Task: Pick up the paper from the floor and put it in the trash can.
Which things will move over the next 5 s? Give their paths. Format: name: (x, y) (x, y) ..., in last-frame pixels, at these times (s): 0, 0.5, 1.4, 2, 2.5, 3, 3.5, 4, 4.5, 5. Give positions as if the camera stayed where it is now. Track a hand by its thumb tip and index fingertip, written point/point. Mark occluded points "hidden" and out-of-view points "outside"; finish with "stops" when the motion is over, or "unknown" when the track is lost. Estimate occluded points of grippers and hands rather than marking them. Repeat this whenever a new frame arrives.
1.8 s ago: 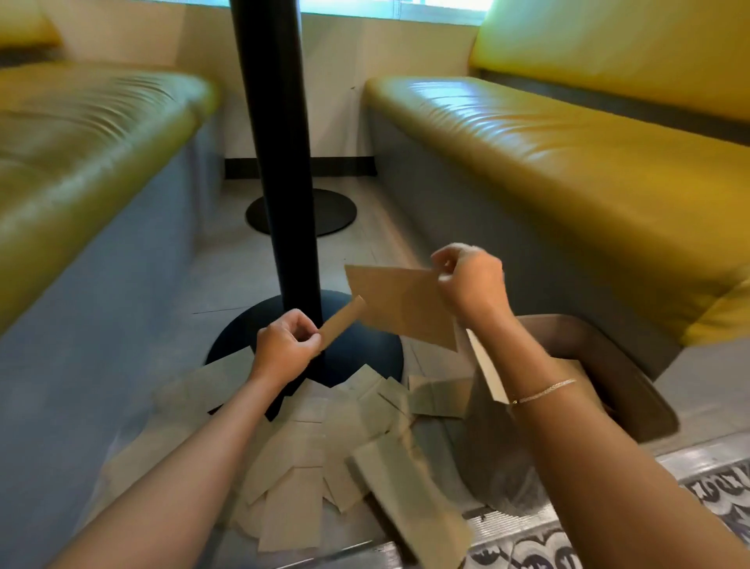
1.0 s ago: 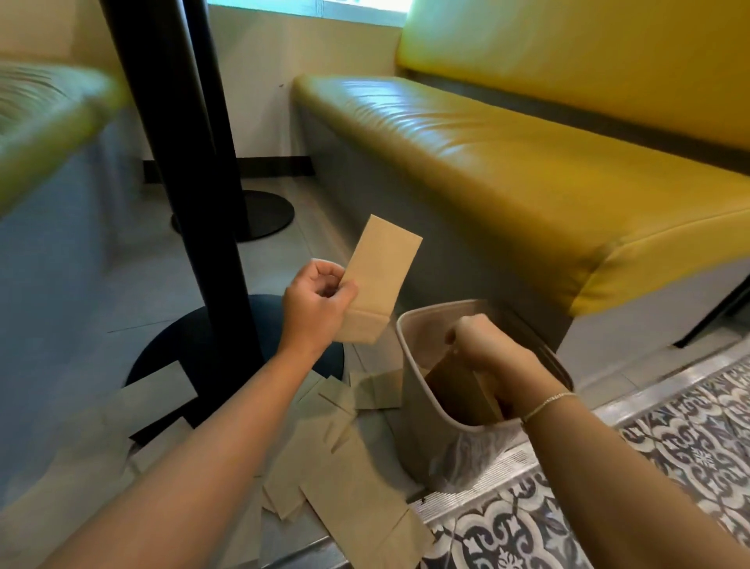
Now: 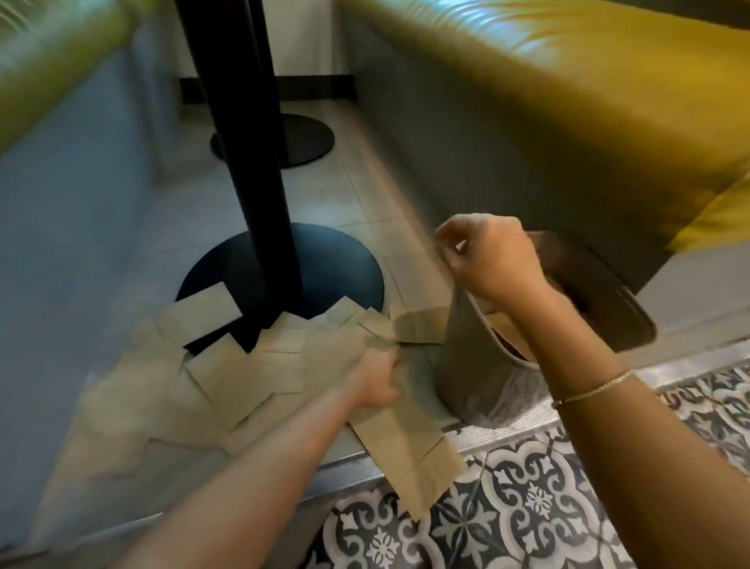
long brown paper bag: (408, 448) (392, 406) (301, 301) (313, 230) (527, 126) (550, 304) hidden hidden hidden hidden
small brown paper bag: (420, 325) (420, 325) (424, 327) (384, 200) (542, 315) hidden hidden hidden hidden hidden
brown paper bag: (332, 355) (332, 355) (332, 355) (332, 355) (332, 355) (332, 355) (332, 355) (313, 364) (380, 222) (565, 282)
small brown paper bag: (275, 413) (275, 413) (275, 413) (275, 413) (275, 413) (275, 413) (275, 413) (276, 420) (280, 361) (443, 174)
left hand: (403, 387)/(405, 359) (394, 430)/(395, 425) (293, 306)/(295, 309) (306, 241)/(308, 241) (488, 161)/(490, 158) (442, 253)/(436, 232) (281, 399)/(269, 380) (292, 436)/(245, 410) (273, 345)/(274, 338) (415, 199)/(407, 190)
right hand: (437, 239)/(432, 227) (401, 355)/(399, 355) (382, 336)/(400, 324) (399, 212)/(394, 198) (562, 170)/(597, 130) (512, 182)/(523, 145) (336, 389)/(359, 365) (348, 379)/(353, 379) (425, 185)/(411, 164) (562, 214)/(557, 161)

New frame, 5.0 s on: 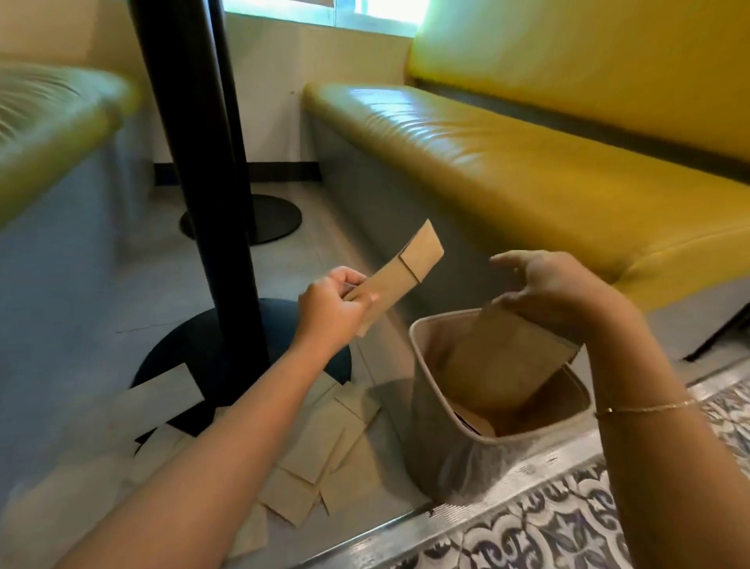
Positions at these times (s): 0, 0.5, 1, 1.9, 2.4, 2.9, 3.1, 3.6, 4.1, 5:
brown paper bag: (506, 361) (505, 396) hidden hidden hidden hidden hidden hidden hidden hidden
small brown paper bag: (396, 276) (497, 318) hidden hidden hidden hidden hidden hidden hidden hidden
small brown paper bag: (314, 443) (314, 443) (314, 443) (311, 404) (313, 375) (395, 286) (502, 293) (507, 369) hidden hidden
small brown paper bag: (234, 426) (234, 426) (234, 426) (234, 426) (241, 424) (294, 327) (345, 275) (483, 377) hidden hidden
small brown paper bag: hidden hidden hidden (294, 479) (294, 479) (294, 479) (294, 479) (294, 479) (294, 479) (323, 447)
left hand: (375, 290)/(368, 283) (408, 316)/(395, 295) (294, 457)/(289, 432) (306, 408)/(302, 383) (248, 455)/(243, 445) (276, 342)/(281, 340) (319, 288)/(326, 286) (465, 335)/(473, 317) (291, 435)/(291, 423) (305, 506)/(289, 468)
right hand: (498, 301)/(490, 256) (518, 293)/(501, 280) (340, 381)/(333, 368) (333, 396)/(324, 399) (345, 377)/(330, 369) (421, 266)/(407, 237) (538, 250)/(514, 232) (499, 278)/(502, 259) (338, 461)/(344, 447) (359, 463)/(366, 462)

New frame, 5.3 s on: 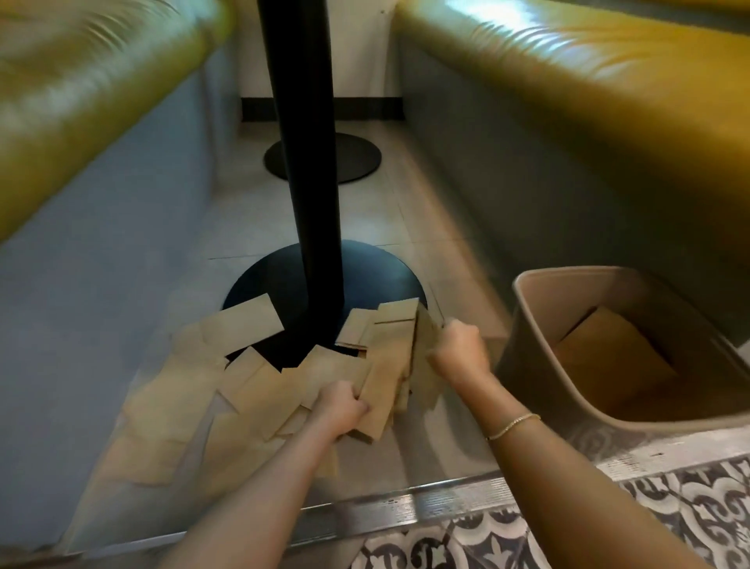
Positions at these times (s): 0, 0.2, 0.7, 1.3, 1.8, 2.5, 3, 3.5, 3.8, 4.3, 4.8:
brown paper bag: (429, 358) (443, 289) (682, 301) (729, 284) (617, 391) (617, 391) (617, 391) (617, 391) hidden hidden hidden
small brown paper bag: (384, 370) (379, 331) (515, 174) hidden hidden hidden hidden hidden hidden hidden hidden
brown paper bag: (328, 373) (328, 373) (328, 373) (328, 373) (328, 373) (389, 384) (426, 295) (419, 303) (501, 241) (620, 385) hidden
small brown paper bag: (367, 311) (367, 311) (367, 311) (367, 311) (367, 311) (367, 311) (367, 311) (364, 338) (386, 293) (620, 224) hidden
left hand: (370, 400)/(365, 409) (372, 335)/(370, 336) (491, 184)/(490, 173) (613, 258)/(609, 235) (347, 377)/(342, 364) (371, 388)/(367, 390) (376, 356)/(367, 320) (372, 365)/(373, 366) (371, 282)/(376, 281) (596, 193)/(599, 187) (497, 312)/(496, 287)
right hand: (435, 345)/(434, 339) (455, 284)/(463, 253) (689, 240)/(675, 200) outside/(711, 220) (426, 319)/(423, 306) (415, 416)/(406, 363) (445, 294)/(437, 281) (437, 303)/(430, 283) (543, 212)/(522, 195) (682, 273)/(679, 255) (571, 241)/(570, 224)

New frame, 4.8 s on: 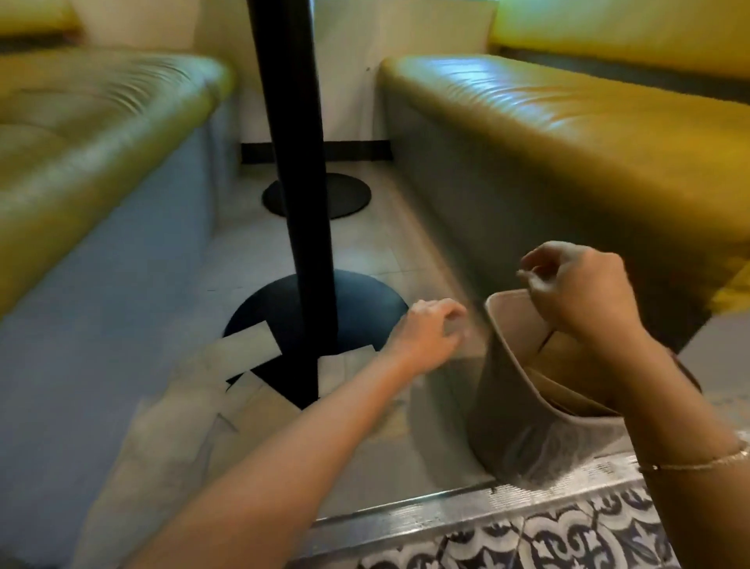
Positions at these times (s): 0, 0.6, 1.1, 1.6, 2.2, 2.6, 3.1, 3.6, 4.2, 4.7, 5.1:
brown paper bag: (390, 417) (390, 417) (365, 423) (385, 397) (553, 261) (592, 365) hidden hidden hidden hidden hidden
small brown paper bag: (346, 368) (346, 368) (354, 369) (341, 363) (406, 267) (577, 238) hidden hidden hidden hidden hidden
small brown paper bag: hidden (348, 351) (348, 351) (363, 374) (364, 385) (364, 385) (364, 385) (364, 385) (363, 391) (364, 392) (390, 320)
small brown paper bag: (258, 411) (258, 411) (258, 411) (258, 411) (258, 411) (258, 411) (258, 411) (258, 411) (252, 407) (250, 402) (312, 326)
left hand: (468, 329)/(467, 308) (302, 405)/(304, 381) (334, 390)/(335, 382) (324, 381)/(326, 392) (383, 297)/(382, 298) (506, 280)/(512, 272) (417, 353)/(410, 339) (282, 436)/(264, 404) (296, 430)/(276, 386) (293, 401)/(289, 403) (303, 323)/(301, 327)
right hand: (518, 267)/(518, 253) (387, 420)/(399, 407) (373, 430)/(393, 416) (406, 384)/(405, 384) (588, 211)/(564, 199) (584, 238)/(617, 163) (522, 289)/(518, 278) (358, 400)/(347, 391) (328, 410)/(325, 394) (335, 403)/(334, 402) (394, 304)/(387, 297)

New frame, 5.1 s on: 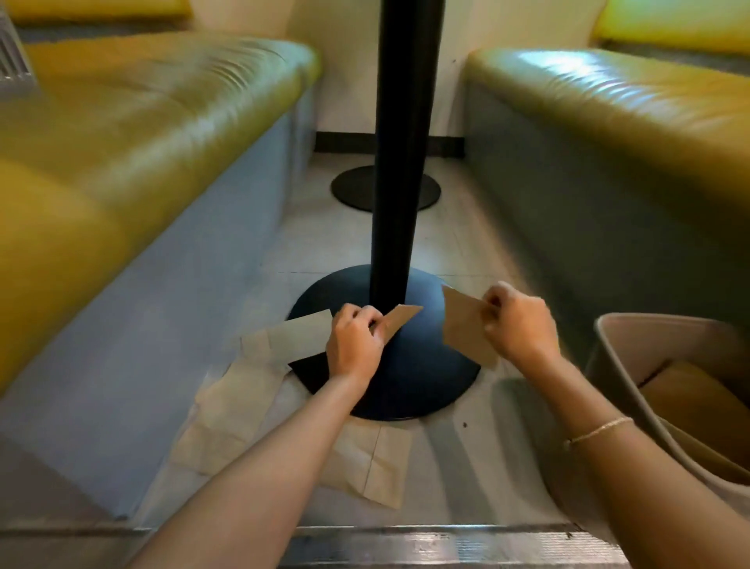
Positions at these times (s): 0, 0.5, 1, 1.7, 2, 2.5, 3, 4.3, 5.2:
small brown paper bag: (469, 326) (700, 379) hidden hidden hidden hidden hidden hidden hidden
small brown paper bag: (396, 321) (553, 292) (745, 295) hidden hidden hidden hidden hidden hidden
long brown paper bag: (291, 339) (291, 339) (291, 339) (291, 339) (291, 339) (331, 362) (413, 362) outside hidden
large brown paper bag: (237, 401) (237, 401) (237, 401) (237, 401) (237, 401) (237, 401) (237, 401) (503, 223) (718, 425)
left hand: (383, 317)/(380, 321) (527, 269)/(514, 274) (613, 270)/(594, 246) (326, 366)/(316, 352) (339, 370)/(320, 338) (364, 371)/(365, 371) (394, 363)/(390, 352) (503, 230)/(478, 213) (561, 346)/(553, 313)
right hand: (489, 310)/(481, 302) (748, 333)/outside outside (437, 378)/(428, 372) (431, 398)/(423, 397) (419, 389)/(411, 385) (435, 356)/(421, 353) outside (690, 375)/(699, 326)

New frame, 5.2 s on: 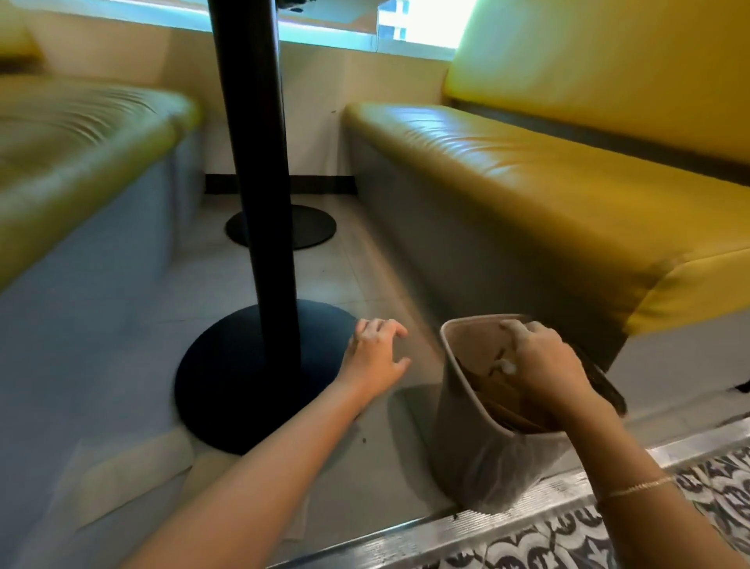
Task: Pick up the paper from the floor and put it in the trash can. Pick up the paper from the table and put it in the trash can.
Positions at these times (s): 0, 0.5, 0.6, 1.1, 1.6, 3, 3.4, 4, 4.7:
small brown paper bag: (135, 474) (135, 474) (135, 474) (142, 472) (163, 485) (546, 266) (606, 285) hidden hidden
small brown paper bag: (283, 503) (283, 503) (283, 503) (289, 494) (303, 469) (549, 342) hidden hidden hidden
large brown paper bag: (209, 472) (209, 472) (209, 472) (209, 472) (247, 507) (520, 386) stops
left hand: (410, 353)/(404, 327) (187, 477)/(188, 462) (178, 477)/(170, 471) (126, 490)/(106, 497) (141, 508)/(99, 509) (538, 242)/(536, 253) (604, 254)/(580, 250) outside outside
right hand: (495, 359)/(499, 321) (296, 475)/(289, 457) (278, 499)/(282, 464) (284, 495)/(312, 487) (310, 472)/(304, 468) (576, 325)/(572, 318) (710, 226)/(674, 240) outside outside

